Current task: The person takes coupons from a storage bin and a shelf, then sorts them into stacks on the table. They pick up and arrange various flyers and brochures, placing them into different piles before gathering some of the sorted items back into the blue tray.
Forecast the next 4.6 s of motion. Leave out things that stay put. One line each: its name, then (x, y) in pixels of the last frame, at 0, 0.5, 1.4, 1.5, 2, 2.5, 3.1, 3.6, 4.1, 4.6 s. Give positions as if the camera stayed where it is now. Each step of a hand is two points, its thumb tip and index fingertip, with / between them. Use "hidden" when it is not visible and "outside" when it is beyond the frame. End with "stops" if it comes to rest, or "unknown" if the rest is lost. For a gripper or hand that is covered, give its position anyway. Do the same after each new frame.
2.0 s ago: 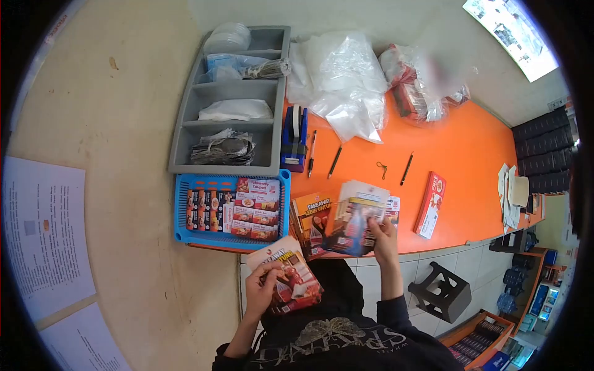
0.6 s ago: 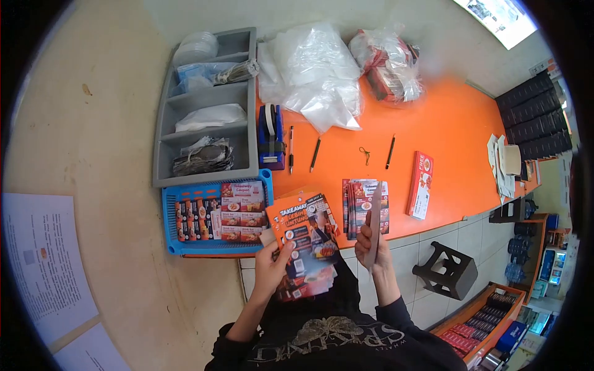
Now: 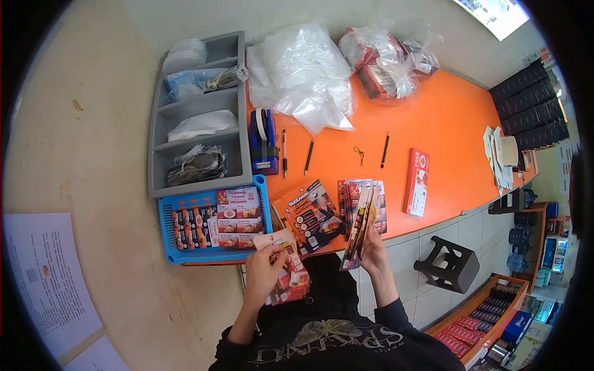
beige 'Mending Takeaway' flyer stack: (283, 269) (311, 262) (310, 290) (310, 291) (237, 263) (321, 238) (445, 176) (442, 219) stops
bunch of mixed takeaway flyers: (361, 227) (364, 222) (376, 233) (369, 236) (333, 208) hidden hidden hidden hidden hidden
left hand: (286, 251)/(280, 249) (294, 260)/(294, 263) (304, 257)/(305, 256) (307, 259)/(306, 258) (233, 263)/(228, 258) (309, 248)/(310, 238) (402, 198)/(385, 172) (461, 192)/(459, 176) (451, 198)/(452, 196) (454, 199)/(452, 193)
right hand: (373, 226)/(361, 218) (371, 228)/(357, 221) (383, 229)/(374, 219) (376, 234)/(368, 225) (343, 203)/(342, 193) (342, 235)/(347, 211) (458, 184)/(461, 178) (466, 211)/(459, 194) (465, 197)/(459, 184) (461, 213)/(454, 194)

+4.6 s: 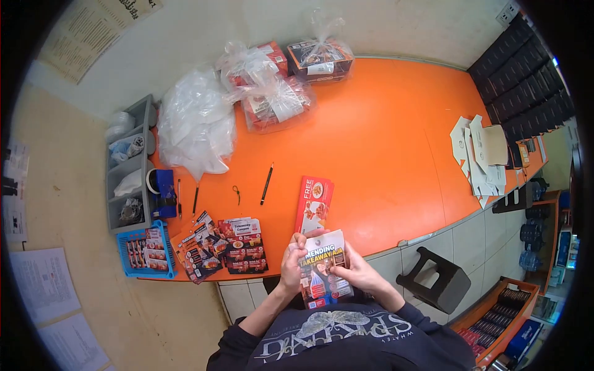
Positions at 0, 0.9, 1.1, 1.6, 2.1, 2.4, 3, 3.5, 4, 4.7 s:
beige 'Mending Takeaway' flyer stack: (325, 269) (398, 191) (390, 192) stops
orange-navy 'Takeaway Lebih Untung' flyer stack: (200, 249) (200, 249) (199, 248) (206, 247) (200, 250) (200, 253) (247, 244) (196, 252) (216, 243) (216, 258)
small bunch of orange-navy takeaway flyers: hidden hidden hidden hidden hidden hidden (183, 252) (163, 283) (160, 285) (174, 309)
left hand: (306, 252)/(302, 244) (237, 265)/(230, 252) (200, 275)/(192, 267) (196, 267)/(173, 253) (192, 268)/(173, 248) (191, 263)/(171, 245) (181, 269)/(172, 257) (158, 285)/(147, 272) (155, 286)/(149, 275) (163, 281)/(167, 282)
right hand: (331, 266)/(329, 239) (397, 188)/(411, 173) (366, 194)/(377, 178) (208, 225)/(214, 218) (198, 248)/(210, 232) (203, 248)/(205, 238) (242, 243)/(244, 233) (188, 252)/(197, 231) (202, 245)/(205, 233) (205, 259)/(202, 254)

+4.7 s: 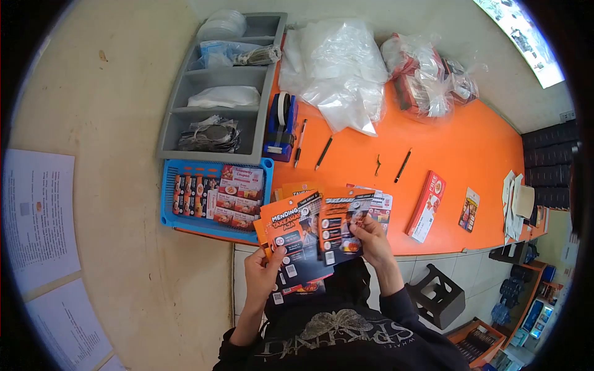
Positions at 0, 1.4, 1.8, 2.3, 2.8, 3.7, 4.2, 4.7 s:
orange-navy 'Mending Takeaway' flyer stack: (295, 241) (312, 236) (317, 239) (324, 242) (315, 233) (302, 246) (304, 245) (306, 250)
orange-navy 'Takeaway Lebih Untung' flyer stack: (343, 227) (348, 221) (330, 211) (354, 223) (375, 214) (364, 220) (364, 230) (346, 235)
small bunch of orange-navy takeaway flyers: (295, 291) (295, 250) (244, 235) (314, 279) (307, 283) hidden hidden hidden
left hand: (282, 249)/(285, 251) (302, 243)/(301, 237) (235, 238)/(233, 228) (313, 241)/(308, 248) (297, 240)/(297, 248) (292, 240)/(299, 240) (297, 238)/(301, 241) (307, 241)/(306, 245)
right hand: (351, 227)/(349, 220) (353, 219)/(355, 210) (344, 206)/(346, 200) (356, 224)/(352, 218) (388, 218)/(384, 209) (382, 217)/(378, 208) (381, 222)/(378, 212) (358, 230)/(357, 218)

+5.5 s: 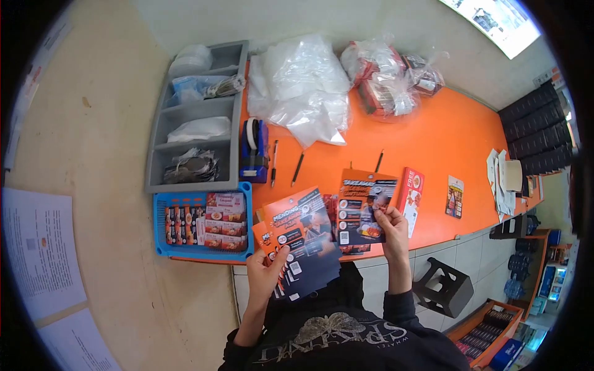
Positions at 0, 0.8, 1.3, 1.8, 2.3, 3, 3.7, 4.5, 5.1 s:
orange-navy 'Mending Takeaway' flyer stack: (302, 243) (296, 218) (345, 215) (408, 199) (431, 179) (430, 194) (432, 188) (434, 141) (434, 143)
orange-navy 'Takeaway Lebih Untung' flyer stack: (365, 208) (392, 210) (386, 202) hidden hidden (411, 186) stops
small bunch of orange-navy takeaway flyers: hidden hidden hidden hidden hidden hidden (434, 213) (414, 179) (420, 193)
left hand: (285, 249)/(285, 251) (298, 223)/(296, 218) (360, 215)/(357, 213) (424, 193)/(419, 200) (426, 178)/(423, 184) (437, 178)/(434, 190) (438, 190)/(429, 197) (408, 187)/(391, 166) (409, 186)/(411, 187)
right hand: (378, 211)/(379, 212) (403, 214)/(402, 215) (399, 205)/(401, 205) (443, 183)/(435, 181) (457, 170)/(454, 164) (457, 179)/(450, 173) (454, 177)/(451, 174) (445, 132)/(455, 123) (458, 170)/(454, 167)

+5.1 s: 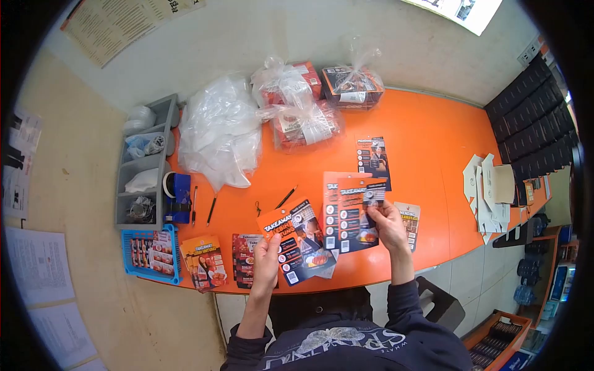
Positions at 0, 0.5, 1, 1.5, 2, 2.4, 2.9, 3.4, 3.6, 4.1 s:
orange-navy 'Takeaway Lebih Untung' flyer stack: (289, 233) (289, 233) (289, 233) (288, 244) (294, 219) (266, 289) (369, 255) (365, 297) (373, 304) (365, 293)
small bunch of orange-navy takeaway flyers: (297, 241) (304, 249) (335, 268) (200, 270) (218, 261) hidden hidden hidden hidden hidden
left hand: (276, 235)/(285, 235) (295, 238)/(299, 238) (326, 268)/(327, 266) (191, 272)/(187, 266) (214, 266)/(196, 246) (251, 283)/(255, 265) (338, 274)/(322, 243) (380, 283)/(382, 257) (382, 293)/(383, 278) (375, 276)/(369, 260)
right hand: (370, 206)/(366, 202) (347, 232)/(344, 226) (340, 260)/(338, 249) (292, 242)/(288, 210) (298, 221)/(304, 207) (268, 285)/(271, 256) (381, 274)/(385, 262) (384, 302)/(383, 277) (403, 283)/(405, 263) (390, 291)/(389, 266)

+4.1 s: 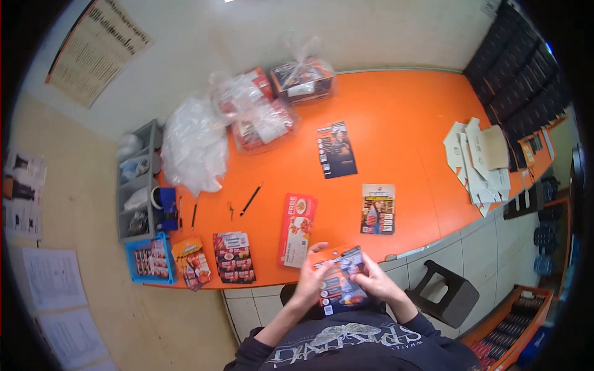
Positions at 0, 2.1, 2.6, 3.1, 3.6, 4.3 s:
beige 'Mending Takeaway' flyer stack: (378, 209) hidden (372, 210) (369, 211) (362, 212) (400, 190)
orange-navy 'Mending Takeaway' flyer stack: (336, 150) (336, 150) (337, 149) (338, 154) (341, 160) (350, 161)
orange-navy 'Takeaway Lebih Untung' flyer stack: (341, 281) (435, 206) stops

